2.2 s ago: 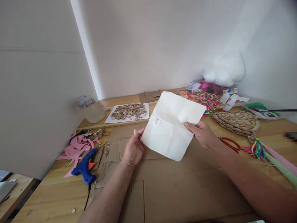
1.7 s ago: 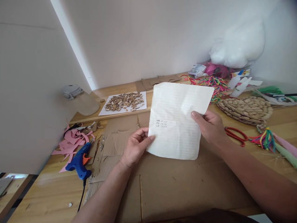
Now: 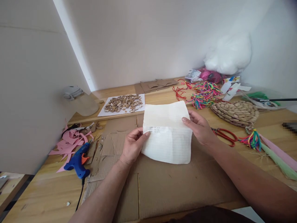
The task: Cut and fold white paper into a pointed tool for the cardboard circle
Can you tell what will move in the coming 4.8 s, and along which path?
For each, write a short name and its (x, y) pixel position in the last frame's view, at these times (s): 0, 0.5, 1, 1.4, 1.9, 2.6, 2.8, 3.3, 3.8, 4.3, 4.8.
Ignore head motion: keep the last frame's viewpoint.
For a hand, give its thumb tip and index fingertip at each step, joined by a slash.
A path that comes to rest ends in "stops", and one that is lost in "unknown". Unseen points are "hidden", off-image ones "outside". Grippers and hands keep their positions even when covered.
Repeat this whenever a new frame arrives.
white lined paper sheet: (167, 131) (164, 132) (163, 135) (160, 163) (170, 187) (169, 187) (168, 172) (172, 155) (161, 135) (164, 135) (151, 131)
red-handled scissors: (224, 135) (224, 135) (224, 135) (224, 135) (224, 135) (224, 135) (224, 135) (224, 135) (224, 135) (224, 135) (211, 129)
left hand: (149, 134)/(149, 130) (146, 131)/(146, 128) (143, 129)/(146, 126) (141, 130)/(142, 135) (152, 144)/(151, 150) (157, 144)/(155, 152) (151, 138)/(153, 134) (155, 144)/(160, 136) (142, 128)/(148, 128) (145, 129)/(152, 127) (143, 129)/(142, 124)
right hand: (182, 119)/(180, 114) (178, 126)/(177, 116) (179, 125)/(177, 121) (192, 110)/(188, 104) (151, 149)/(162, 146) (158, 148)/(167, 148) (164, 135)/(167, 137) (173, 121)/(172, 119) (168, 129)/(167, 129) (169, 127)/(167, 126) (206, 131)/(206, 132)

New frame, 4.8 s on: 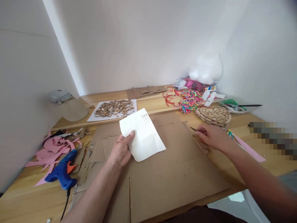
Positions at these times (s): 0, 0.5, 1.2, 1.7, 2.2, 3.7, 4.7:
white lined paper sheet: (142, 134) (139, 132) (130, 127) (130, 128) (130, 128) (136, 127) (138, 127)
red-handled scissors: (195, 130) (187, 138) (163, 161) (164, 154) (164, 156) (175, 158) (174, 160)
left hand: (135, 132)/(134, 128) (129, 129)/(131, 126) (129, 130)/(127, 125) (130, 130)/(127, 125) (130, 130)/(127, 125) (134, 135)/(134, 130) (135, 135)/(136, 132)

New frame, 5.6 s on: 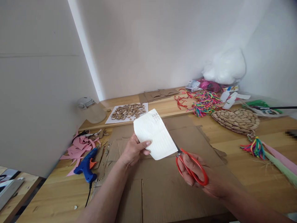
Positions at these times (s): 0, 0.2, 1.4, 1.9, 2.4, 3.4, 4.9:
white lined paper sheet: (154, 134) (156, 131) (153, 130) (153, 130) (153, 131) (150, 128) (154, 132)
red-handled scissors: (188, 164) (189, 163) (186, 161) (186, 160) (186, 161) (189, 162) (194, 157)
left hand: (152, 142)/(148, 132) (152, 143)/(149, 133) (153, 143)/(151, 135) (155, 145)/(153, 137) (155, 145)/(153, 137) (151, 141)/(148, 134) (152, 144)/(150, 136)
right hand: (183, 154)/(185, 171) (184, 153)/(185, 171) (183, 152)/(181, 170) (184, 150)/(183, 173) (184, 150)/(181, 171) (186, 152)/(182, 171) (193, 144)/(190, 169)

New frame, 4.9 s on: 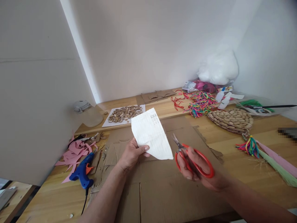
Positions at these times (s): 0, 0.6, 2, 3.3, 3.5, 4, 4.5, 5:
white lined paper sheet: (151, 134) (147, 130) (154, 137) (150, 135) (150, 134) (151, 137) (155, 140) (153, 141)
red-handled scissors: (190, 159) (187, 165) (185, 156) (189, 160) (187, 163) (187, 162) (186, 156) (184, 158)
left hand: (149, 146)/(147, 139) (147, 144)/(144, 137) (153, 152)/(153, 143) (147, 143)/(149, 141) (146, 143)/(148, 139) (146, 145)/(150, 143) (152, 149)/(153, 152) (150, 146)/(153, 145)
right hand: (189, 146)/(187, 171) (183, 154)/(181, 176) (182, 146)/(178, 166) (187, 149)/(183, 168) (185, 152)/(181, 172) (183, 153)/(183, 176) (184, 146)/(180, 166) (182, 149)/(179, 167)

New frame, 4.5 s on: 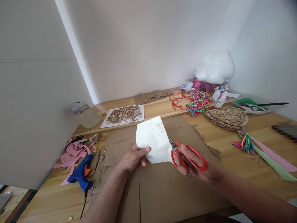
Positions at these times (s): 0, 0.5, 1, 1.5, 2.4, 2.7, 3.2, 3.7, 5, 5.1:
white lined paper sheet: (154, 140) (152, 141) (155, 143) (153, 141) (147, 136) (151, 141) (155, 146) stops
red-handled scissors: (184, 154) (182, 157) (190, 150) (187, 158) (187, 167) (186, 164) (185, 157) (185, 157) (189, 157) (188, 156)
left hand: (151, 149)/(152, 151) (149, 146)/(151, 144) (148, 145)/(151, 144) (146, 145)/(148, 143) (141, 140)/(143, 136) (144, 144)/(147, 142) (148, 148)/(152, 147) (147, 145)/(151, 143) stops
right hand: (182, 144)/(178, 165) (180, 147)/(178, 166) (190, 139)/(185, 161) (183, 149)/(182, 171) (182, 158)/(183, 179) (180, 154)/(181, 173) (179, 147)/(179, 168) (181, 148)/(177, 166) (186, 147)/(185, 168) (185, 147)/(183, 167)

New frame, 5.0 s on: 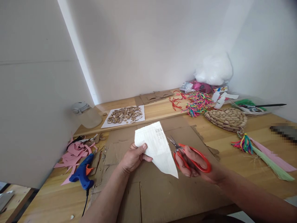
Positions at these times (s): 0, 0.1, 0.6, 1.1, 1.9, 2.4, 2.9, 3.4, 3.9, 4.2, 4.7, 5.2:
white lined paper sheet: (156, 146) (156, 147) (157, 150) (159, 150) (157, 148) (157, 147) (156, 147) (161, 154) (162, 154) (162, 155) (157, 146) (158, 144)
red-handled scissors: (188, 156) (187, 155) (186, 155) (184, 152) (186, 153) (187, 157) (187, 158) (184, 150) (185, 149) (184, 149) (204, 131) (213, 132)
left hand: (148, 146)/(151, 143) (148, 146)/(151, 143) (149, 148)/(153, 145) (150, 149)/(154, 146) (148, 147)/(152, 145) (148, 147)/(151, 144) (147, 146)/(151, 144) (151, 151)/(157, 149) (151, 151)/(157, 149) (153, 152)/(158, 151) (150, 147)/(152, 145) (153, 148)/(152, 143)
right hand: (185, 147)/(184, 167) (184, 146)/(183, 167) (181, 146)/(180, 167) (180, 143)/(177, 161) (181, 144)/(178, 163) (184, 147)/(181, 167) (183, 150)/(182, 170) (178, 144)/(176, 162) (183, 139)/(174, 158) (179, 140)/(174, 159) (197, 130)/(204, 136) (187, 138)/(185, 139)

